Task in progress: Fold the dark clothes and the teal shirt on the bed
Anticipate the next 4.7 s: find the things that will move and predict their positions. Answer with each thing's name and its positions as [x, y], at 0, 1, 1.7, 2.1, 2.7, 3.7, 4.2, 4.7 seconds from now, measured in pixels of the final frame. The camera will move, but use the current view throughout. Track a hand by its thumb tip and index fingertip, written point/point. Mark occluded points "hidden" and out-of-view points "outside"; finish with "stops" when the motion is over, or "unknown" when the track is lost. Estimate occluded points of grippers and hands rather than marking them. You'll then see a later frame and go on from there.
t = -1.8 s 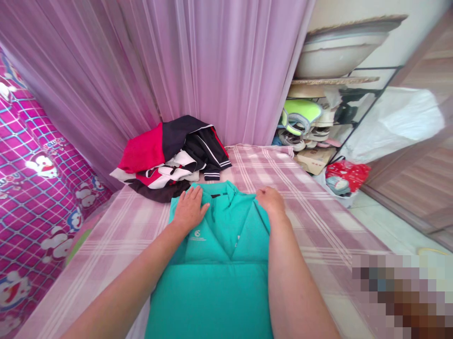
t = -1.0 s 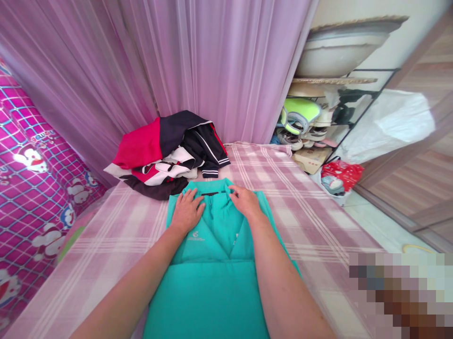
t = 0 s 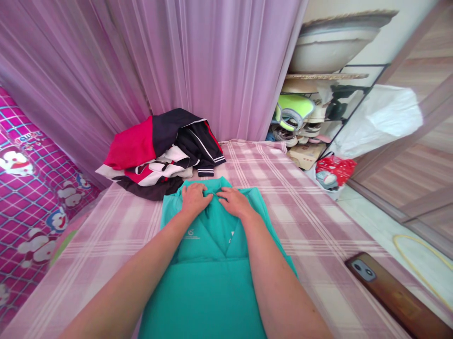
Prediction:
teal polo shirt: [208, 259] [209, 260] [208, 260] [208, 260] [209, 259] [216, 260] [223, 278] [223, 278]
left hand: [210, 194]/[207, 192] [207, 199]/[212, 194] [199, 197]/[191, 198] [194, 196]/[192, 198] [197, 201]/[197, 193] [208, 252]/[209, 234] [206, 248]/[208, 232] [229, 295]/[223, 263]
right hand: [219, 199]/[215, 194] [224, 194]/[219, 196] [224, 195]/[220, 198] [224, 195]/[220, 198] [233, 184]/[228, 183] [222, 197]/[220, 190] [227, 254]/[220, 234] [242, 268]/[238, 245]

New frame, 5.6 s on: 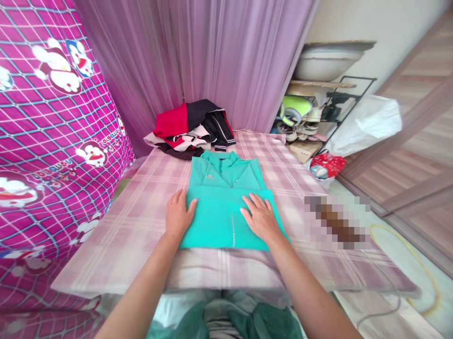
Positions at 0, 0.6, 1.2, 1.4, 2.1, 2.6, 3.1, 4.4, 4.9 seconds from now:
left hand: [197, 200]/[190, 191] [197, 196]/[191, 188] [190, 196]/[187, 187] [208, 193]/[204, 181] [215, 202]/[206, 188] [210, 201]/[202, 189] [193, 193]/[189, 184] [214, 198]/[213, 188] [212, 197]/[212, 188]
right hand: [243, 208]/[242, 198] [269, 199]/[270, 202] [269, 200]/[273, 192] [257, 196]/[257, 185] [247, 204]/[246, 193] [244, 203]/[243, 192] [242, 201]/[243, 190] [247, 194]/[247, 187] [251, 196]/[252, 188]

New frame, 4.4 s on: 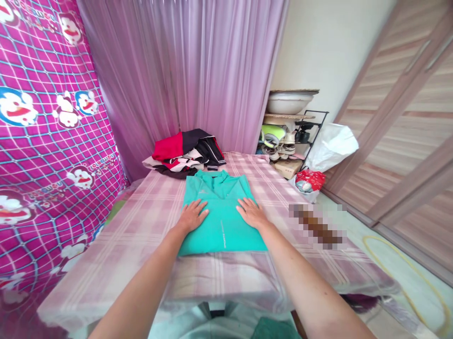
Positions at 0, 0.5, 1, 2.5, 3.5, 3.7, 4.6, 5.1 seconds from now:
left hand: [207, 212]/[206, 204] [206, 212]/[206, 203] [205, 212]/[205, 203] [183, 223]/[187, 219] [181, 263]/[189, 243] [182, 255]/[190, 243] [168, 194]/[168, 203] unknown
right hand: [237, 207]/[237, 201] [241, 209]/[242, 202] [241, 209]/[241, 202] [268, 220]/[256, 215] [271, 253]/[260, 236] [270, 246]/[259, 236] [268, 190]/[263, 183] [246, 183]/[246, 185]

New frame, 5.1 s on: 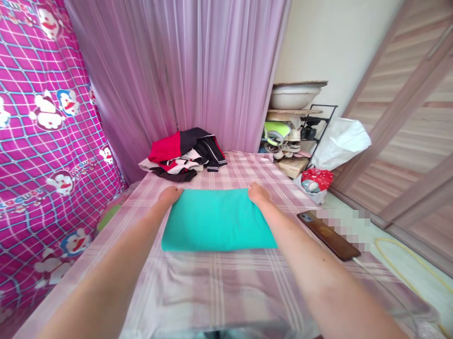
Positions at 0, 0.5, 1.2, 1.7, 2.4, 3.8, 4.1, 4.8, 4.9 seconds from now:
teal polo shirt: [217, 219] [217, 220] [219, 220] [219, 221] [220, 220] [227, 225] stops
right hand: [249, 186]/[249, 188] [248, 190]/[248, 193] [257, 191]/[255, 198] [258, 211]/[256, 210] [258, 211]/[259, 211] [260, 211]/[260, 209] [259, 212]/[261, 207] [258, 213]/[253, 214] [258, 215]/[253, 215]

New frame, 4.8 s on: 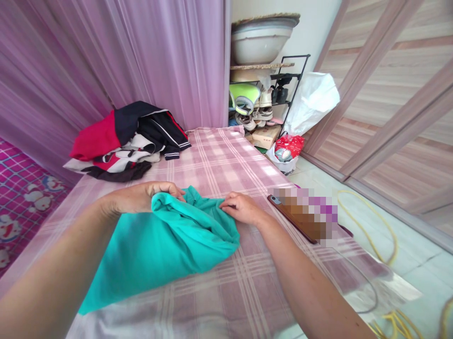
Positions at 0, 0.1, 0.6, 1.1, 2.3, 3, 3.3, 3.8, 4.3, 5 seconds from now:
teal polo shirt: [168, 243] [170, 242] [179, 237] [175, 233] [173, 236] stops
left hand: [175, 213]/[182, 207] [179, 211]/[186, 203] [199, 199]/[202, 189] [194, 197]/[195, 184] [150, 215]/[143, 201] [161, 207]/[157, 196] [148, 221]/[144, 206] [140, 225]/[135, 210] [140, 226]/[135, 212] [145, 210]/[147, 198]
right hand: [222, 208]/[218, 209] [223, 209]/[218, 210] [228, 200]/[228, 201] [233, 192]/[228, 189] [204, 204]/[208, 191] [174, 217]/[183, 201] [200, 207]/[205, 194] [203, 208]/[208, 195] [161, 213]/[167, 191] [187, 193]/[190, 184]

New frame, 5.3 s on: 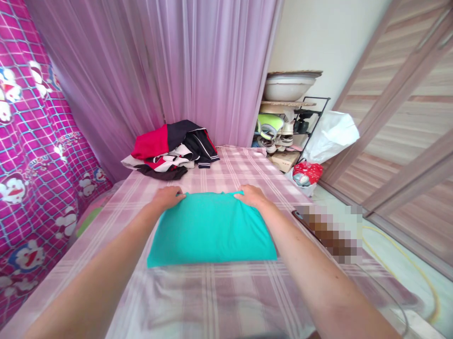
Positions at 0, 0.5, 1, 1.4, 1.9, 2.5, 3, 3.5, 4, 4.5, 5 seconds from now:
teal polo shirt: [212, 229] [210, 219] stops
left hand: [183, 195]/[180, 194] [186, 187]/[186, 186] [202, 197]/[201, 190] [194, 197]/[191, 190] [191, 197]/[186, 191] [190, 198]/[186, 191] [191, 197]/[187, 191] [191, 197]/[187, 190] [205, 211]/[202, 200] [195, 213]/[188, 202] [196, 213]/[188, 202]
right hand: [235, 195]/[238, 192] [233, 190]/[235, 187] [210, 195]/[213, 192] [225, 196]/[228, 191] [225, 196]/[228, 191] [225, 196]/[228, 192] [207, 197]/[205, 192] [231, 200]/[233, 194] stops

